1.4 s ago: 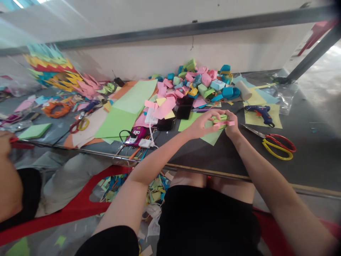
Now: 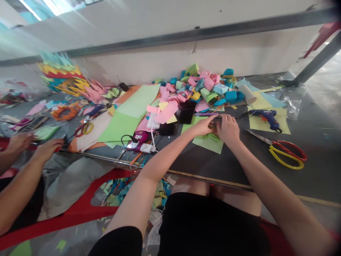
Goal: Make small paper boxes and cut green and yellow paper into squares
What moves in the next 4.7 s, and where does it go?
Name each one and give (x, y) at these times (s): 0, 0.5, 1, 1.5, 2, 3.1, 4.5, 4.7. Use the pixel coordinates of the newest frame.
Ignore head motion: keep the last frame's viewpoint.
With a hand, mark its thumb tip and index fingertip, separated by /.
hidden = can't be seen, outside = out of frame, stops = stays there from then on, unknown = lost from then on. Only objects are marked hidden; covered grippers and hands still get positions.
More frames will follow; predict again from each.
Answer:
small green paper box: (214, 125) (219, 132) (222, 128) (219, 120) (227, 116) (223, 119) (222, 111) (222, 112)
bright green paper square: (192, 125) (192, 125) (192, 125) (190, 117) (186, 130) stops
left hand: (213, 131)/(219, 121) (218, 138)/(220, 127) (215, 134)/(224, 124) (211, 122)/(222, 121) (208, 119)/(213, 114) (200, 116)/(200, 114) (201, 116)/(203, 116) (202, 117)/(205, 118)
right hand: (218, 122)/(218, 117) (227, 112)/(222, 120) (239, 108)/(222, 117) (222, 122)/(219, 115) (222, 121)/(226, 108) (226, 122)/(226, 111) (219, 114)/(226, 101) (221, 115)/(219, 109)

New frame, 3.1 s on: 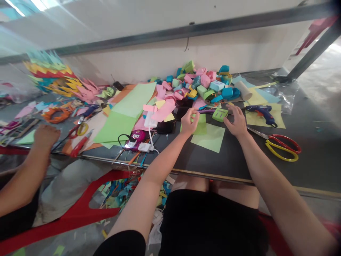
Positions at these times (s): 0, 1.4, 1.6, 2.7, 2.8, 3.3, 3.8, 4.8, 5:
small green paper box: (220, 114) (218, 107) (219, 108) (225, 123) (226, 122) (211, 116) (211, 116) (221, 112) (221, 115)
left hand: (197, 112)/(197, 110) (198, 113)/(200, 113) (199, 114)/(202, 114) (202, 115)/(204, 117) (202, 115)/(203, 117) (202, 115)/(204, 116) (211, 120)/(208, 109) (213, 122)/(211, 111) (213, 122)/(211, 110)
right hand: (223, 118)/(223, 107) (216, 110)/(222, 97) (218, 111)/(216, 105) (226, 126)/(226, 116) (226, 126)/(227, 116) (225, 127)/(226, 117) (221, 127)/(225, 110) (218, 119)/(220, 104) (218, 119)/(221, 105)

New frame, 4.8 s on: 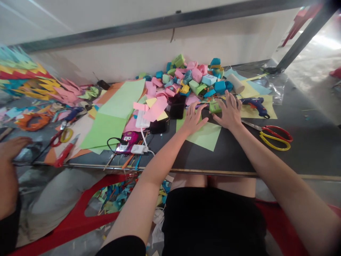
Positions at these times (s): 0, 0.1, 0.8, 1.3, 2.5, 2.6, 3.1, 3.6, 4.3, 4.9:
small green paper box: (215, 107) (216, 110) (220, 98) (217, 100) hidden hidden hidden hidden hidden hidden
pale green paper square: (205, 135) (205, 135) (205, 135) (205, 135) (205, 135) (205, 135) (201, 137) (215, 108) (211, 118) (201, 125)
bright green paper square: (180, 124) (180, 124) (180, 124) (180, 124) (180, 124) (180, 124) (192, 118) (187, 112) (193, 125) (189, 120)
left hand: (208, 118)/(205, 107) (208, 118)/(205, 106) (206, 117)/(204, 106) (206, 117)/(204, 106) (205, 125)/(209, 125) (205, 125)/(209, 125) (195, 114)/(196, 107) (192, 108)/(190, 105) (196, 118)/(193, 112) (188, 112)/(180, 109)
right hand: (212, 114)/(213, 99) (213, 115)/(214, 100) (220, 114)/(222, 98) (218, 106)/(220, 92) (199, 21)/outside (209, 51)/(211, 31) (199, 134)/(201, 114) (213, 109)/(217, 107) (213, 113)/(216, 112) (200, 122)/(206, 110)

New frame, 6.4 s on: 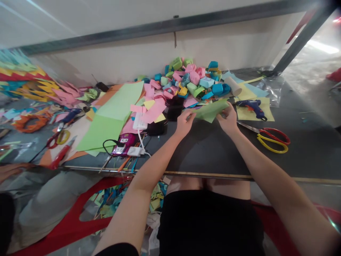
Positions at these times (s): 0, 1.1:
pale green paper square: (211, 111) (202, 112)
left hand: (196, 113)/(195, 115) (194, 111)/(192, 106)

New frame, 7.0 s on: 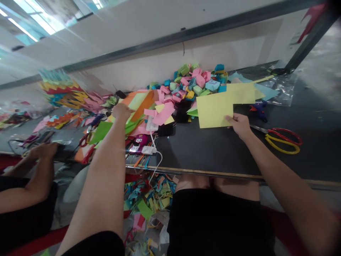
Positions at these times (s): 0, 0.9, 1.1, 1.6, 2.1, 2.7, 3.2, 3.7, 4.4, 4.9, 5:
pale green paper square: (193, 110) (193, 110) (193, 110) (193, 110) (193, 110) (193, 110) (193, 110) (207, 111) (203, 100) (181, 91) (179, 93)
large pale green sheet: (131, 105) (215, 129) (220, 136) (223, 142) (225, 151) stops
yellow paper sheet: (215, 110) (241, 90) (240, 92) (269, 77) (225, 102) (217, 125) (218, 135) (210, 132) stops
left hand: (137, 109)/(131, 112) (228, 155)/(228, 156) (238, 142)/(240, 143) (237, 159)/(239, 157) (243, 155)/(243, 151) (216, 139)/(216, 125) (205, 125)/(206, 117) (198, 116)/(200, 103) (200, 96)/(199, 94) (180, 83)/(171, 83) (178, 86)/(168, 83)
right hand: (223, 116)/(224, 118) (245, 103)/(245, 109) (244, 104)/(243, 108) (265, 98)/(261, 107) (235, 111)/(235, 119) (226, 127)/(232, 129) (223, 140)/(223, 127) (215, 138)/(212, 125) stops

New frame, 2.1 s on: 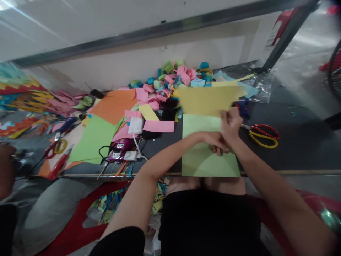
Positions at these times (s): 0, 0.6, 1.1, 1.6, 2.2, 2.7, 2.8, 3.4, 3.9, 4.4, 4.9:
pale green paper square: (188, 102) (188, 102) (188, 102) (193, 110) (189, 98) (164, 88) (162, 91) stops
yellow paper sheet: (208, 100) (203, 124) (204, 135) (196, 132) stops
left hand: (229, 152)/(230, 148) (204, 138)/(204, 123) (193, 124)/(193, 116) (185, 115)/(187, 101) (186, 94)/(185, 92) (165, 80)/(154, 80) (162, 83)/(151, 81) (152, 127)/(155, 123) unknown
right hand: (220, 109)/(221, 117) (213, 125)/(218, 126) (211, 139)/(210, 125) (203, 137)/(200, 124) (202, 137)/(200, 124) (202, 136)/(200, 123) (202, 136)/(201, 123) (206, 133)/(204, 123) (205, 133)/(203, 124) (209, 130)/(204, 125) (209, 127)/(204, 123)

